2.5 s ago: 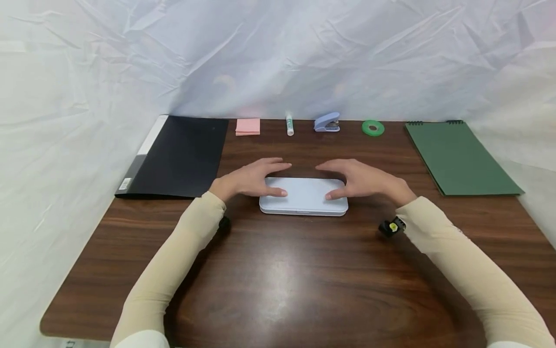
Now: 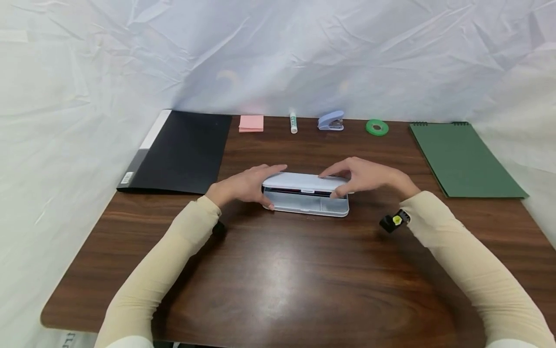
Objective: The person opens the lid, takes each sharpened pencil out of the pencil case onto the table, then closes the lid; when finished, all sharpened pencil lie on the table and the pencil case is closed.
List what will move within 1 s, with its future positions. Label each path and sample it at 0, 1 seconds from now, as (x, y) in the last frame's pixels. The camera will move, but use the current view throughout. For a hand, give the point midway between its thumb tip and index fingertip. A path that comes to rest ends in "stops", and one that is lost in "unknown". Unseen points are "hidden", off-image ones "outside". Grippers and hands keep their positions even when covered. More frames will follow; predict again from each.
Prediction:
left hand: (282, 188) (275, 172)
right hand: (329, 186) (331, 141)

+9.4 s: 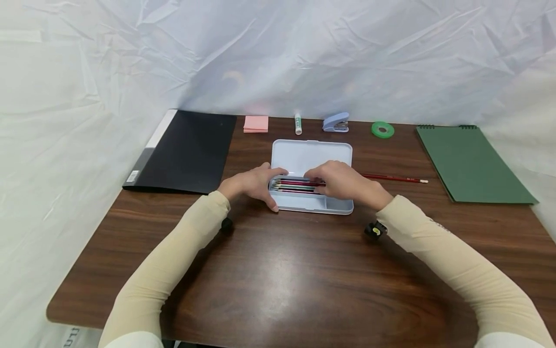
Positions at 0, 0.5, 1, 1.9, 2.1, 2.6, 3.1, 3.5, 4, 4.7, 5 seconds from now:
mint green pencil: hidden hidden hidden (308, 185) (309, 184) (310, 182) (316, 181) (335, 178) (368, 179) (388, 182) (390, 181)
right hand: (312, 187) (312, 188) (311, 186) (307, 187) (306, 187) (305, 184) (314, 183) (334, 179) (370, 182) (393, 183) (395, 183)

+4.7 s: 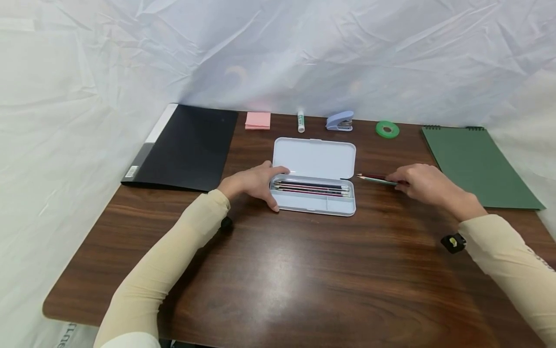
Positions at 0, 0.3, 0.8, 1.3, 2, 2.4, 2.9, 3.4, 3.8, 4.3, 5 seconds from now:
right hand: (398, 185) (399, 185) (397, 183) (396, 178) (392, 174) (391, 175) (391, 175) (349, 169) (317, 183) (312, 185) (310, 184)

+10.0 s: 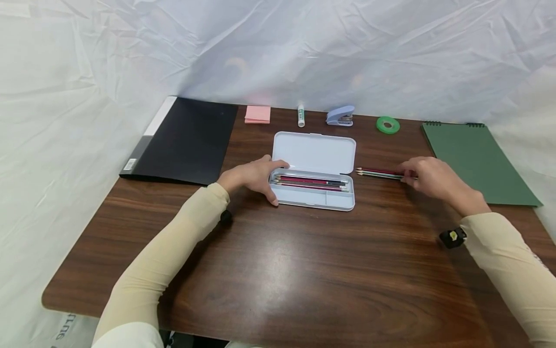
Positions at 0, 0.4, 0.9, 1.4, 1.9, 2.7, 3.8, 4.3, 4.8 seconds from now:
dark navy pencil: hidden hidden hidden hidden hidden (310, 181) (311, 177) (319, 175) (341, 176)
right hand: (405, 176) (385, 163) (336, 170) (316, 182) (313, 181) (311, 181) (308, 178) (317, 174) (345, 176)

